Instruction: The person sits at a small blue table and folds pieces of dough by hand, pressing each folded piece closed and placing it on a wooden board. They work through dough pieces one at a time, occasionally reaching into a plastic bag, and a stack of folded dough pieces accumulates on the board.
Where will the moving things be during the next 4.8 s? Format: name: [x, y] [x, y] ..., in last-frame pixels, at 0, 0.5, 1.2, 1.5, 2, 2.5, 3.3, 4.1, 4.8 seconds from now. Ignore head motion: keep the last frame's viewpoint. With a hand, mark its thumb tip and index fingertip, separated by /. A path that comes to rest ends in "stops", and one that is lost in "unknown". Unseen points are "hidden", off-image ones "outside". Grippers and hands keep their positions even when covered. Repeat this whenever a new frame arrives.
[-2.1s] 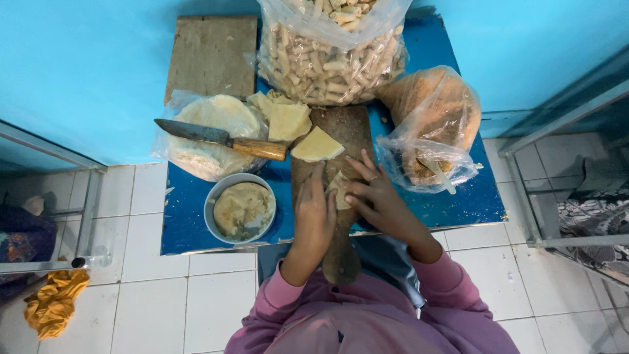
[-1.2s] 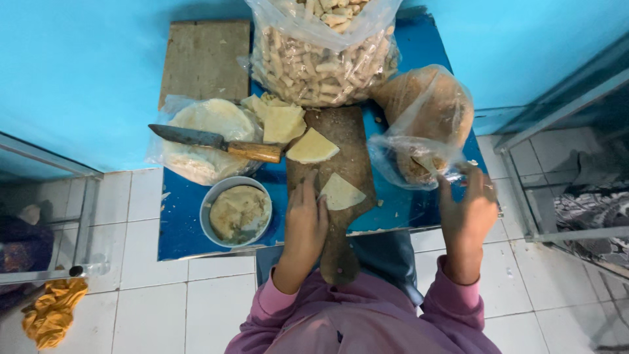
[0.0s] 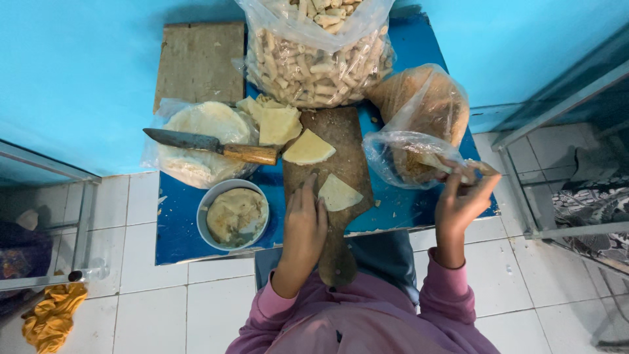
small plastic spoon: [439, 163] [381, 186] [424, 168] [420, 161] [420, 168] stops
single triangular dough wrapper: [339, 194] [339, 194] [343, 193] [344, 193] [346, 192] [343, 191] [336, 186] [334, 183] [332, 176]
left hand: [321, 200]/[312, 172] [320, 202]/[311, 173] [328, 194]/[321, 173] [329, 195]/[328, 175] [336, 202]/[339, 192] [335, 206]/[340, 194] [338, 211]/[337, 199] [331, 204]/[332, 193] [325, 186]/[328, 181]
right hand: [458, 167]/[471, 165] [414, 187]/[425, 181] [442, 191]/[455, 191] [404, 183]/[420, 168] [362, 196]/[374, 166] [357, 194]/[374, 164] [347, 202]/[349, 179] [346, 199]/[345, 174] [339, 190]/[335, 177]

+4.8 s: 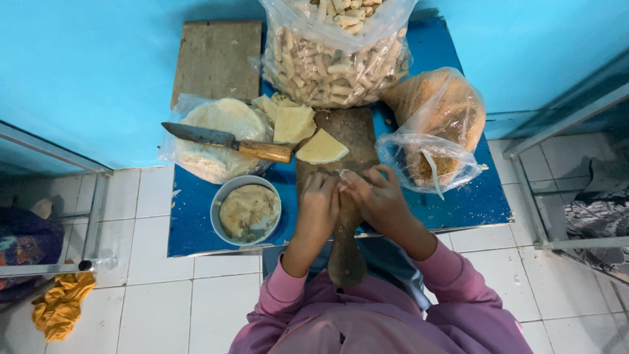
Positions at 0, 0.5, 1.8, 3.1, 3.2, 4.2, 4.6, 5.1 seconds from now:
stack of triangular dough wrappers: [321, 148] [321, 148] [313, 151] [320, 149] [310, 154] [314, 172] [314, 174] [322, 174]
thin triangular dough wrapper: hidden hidden hidden hidden hidden [354, 129] [337, 169] [334, 178]
left hand: [336, 186]/[339, 181] [333, 181]/[334, 164] [348, 194]/[336, 176] [321, 163]/[319, 155] [320, 164]/[317, 156] [308, 175]/[305, 160] [311, 179]/[310, 164] [319, 178]/[319, 166]
right hand: [350, 191]/[346, 177] [347, 179]/[342, 160] [319, 160]/[314, 128] [332, 146]/[333, 112] [328, 156]/[325, 122] [364, 115]/[370, 93] [336, 149]/[330, 118] [333, 166]/[323, 136]

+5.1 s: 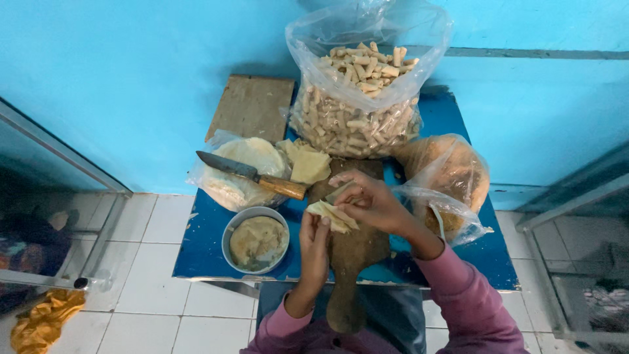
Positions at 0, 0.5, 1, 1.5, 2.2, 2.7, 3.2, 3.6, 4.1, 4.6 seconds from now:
stack of triangular dough wrappers: [331, 215] [319, 220] [321, 221] [329, 218] [317, 222] [329, 218] [313, 222] [324, 216] [327, 217] [321, 215]
thin triangular dough wrapper: hidden [373, 163] [339, 197] [337, 202] [337, 202] [337, 202] [337, 202] hidden hidden hidden
left hand: [328, 220]/[329, 209] [315, 223]/[313, 211] [321, 223]/[320, 214] [329, 223]/[330, 212] [313, 228]/[312, 214] [331, 224]/[329, 217] [312, 228]/[309, 218] [327, 223]/[330, 209] [324, 223]/[329, 220] [332, 223]/[329, 221]
right hand: [343, 209]/[336, 180] [377, 167]/[386, 146] [346, 206]/[346, 183] [343, 219]/[335, 189] [347, 217]/[340, 185] [343, 220]/[336, 192] [355, 214]/[348, 188] [339, 238]/[335, 197] [341, 223]/[338, 192] [341, 238]/[332, 196]

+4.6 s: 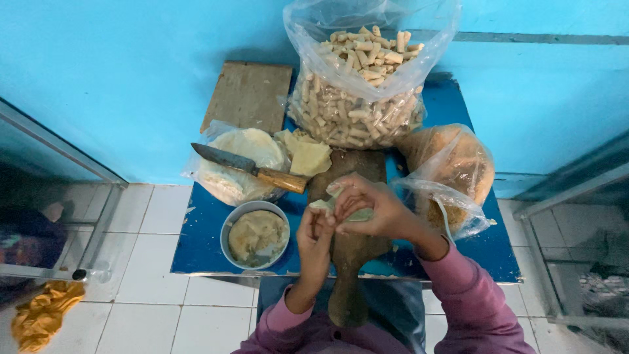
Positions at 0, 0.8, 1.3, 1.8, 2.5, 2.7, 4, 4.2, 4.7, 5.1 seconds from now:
stack of triangular dough wrappers: [321, 207] [320, 222] [329, 216] [335, 213] [310, 236] [316, 235] hidden hidden hidden hidden
thin triangular dough wrapper: hidden [364, 173] [357, 179] [349, 186] stops
thin triangular dough wrapper: hidden hidden hidden hidden [350, 226] [357, 229] [351, 238] stops
left hand: [332, 215]/[329, 214] [307, 219]/[311, 220] [323, 216]/[325, 215] [337, 219]/[330, 215] [306, 241]/[300, 234] [313, 238]/[303, 233] [337, 251]/[334, 236] [334, 249]/[334, 236] [337, 233]/[336, 224] [334, 215]/[331, 203]
right hand: [342, 231]/[332, 189] [373, 176]/[375, 149] [347, 222]/[343, 183] [346, 213]/[342, 183] [359, 238]/[357, 225] [357, 255]/[357, 238] [367, 237]/[373, 216] [368, 237]/[375, 209] [377, 233]/[383, 206] [364, 208]/[368, 183]

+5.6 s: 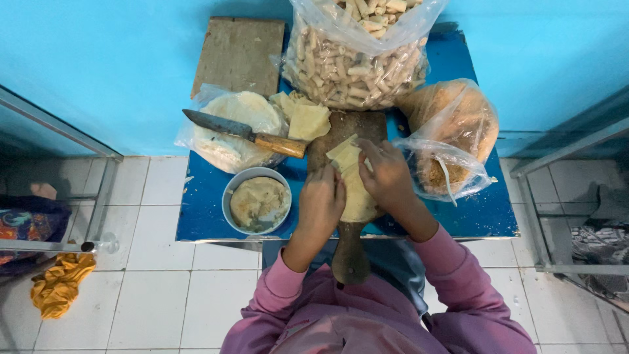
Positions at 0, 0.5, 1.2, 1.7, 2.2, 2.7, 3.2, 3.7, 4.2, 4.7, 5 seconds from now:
left hand: [340, 180]/[336, 176] [355, 179]/[345, 164] [357, 177]/[352, 169] [355, 178]/[349, 172] [355, 175]/[348, 172] [336, 177]/[337, 166] [338, 181]/[337, 167] [338, 188]/[337, 173] [311, 219]/[303, 207] [287, 225]/[228, 176] [292, 223]/[244, 199]
right hand: [362, 164]/[359, 143] [362, 167]/[357, 140] [372, 178]/[377, 155] [367, 191]/[366, 158] [368, 183]/[370, 155] [370, 174]/[374, 144] [371, 173]/[372, 143] [372, 188]/[381, 156] [403, 186]/[375, 182] [293, 233]/[284, 209] [308, 235]/[302, 217]

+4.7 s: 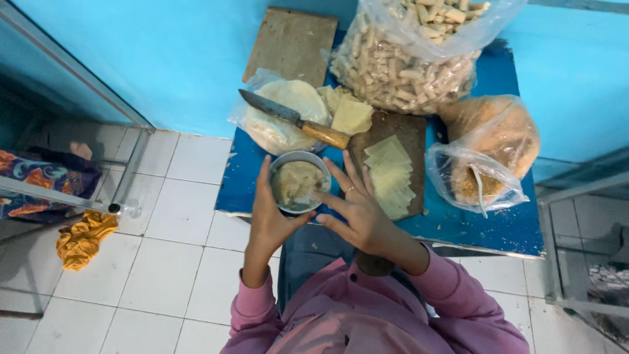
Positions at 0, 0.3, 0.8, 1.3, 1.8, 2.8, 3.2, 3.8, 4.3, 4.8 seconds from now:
light blue bowl of paste: [299, 182] [301, 188] [305, 190] [307, 191] [308, 191] [296, 183] [285, 182] stops
left hand: [314, 213]/[265, 158] [317, 212]/[279, 182] [321, 213]/[298, 201] [326, 211]/[297, 198] [324, 215]/[303, 201] [320, 208]/[277, 183] [350, 236]/[336, 211] [374, 217]/[376, 197] [375, 216]/[376, 197] [378, 200]/[378, 180]
right hand: [321, 220]/[315, 197] [332, 225]/[329, 208] [340, 202]/[327, 187] [341, 222]/[320, 214] [348, 220]/[332, 218] [378, 195]/[361, 190] [406, 203]/[398, 192] [394, 217]/[389, 192] [393, 207]/[390, 177] [402, 170]/[382, 163]

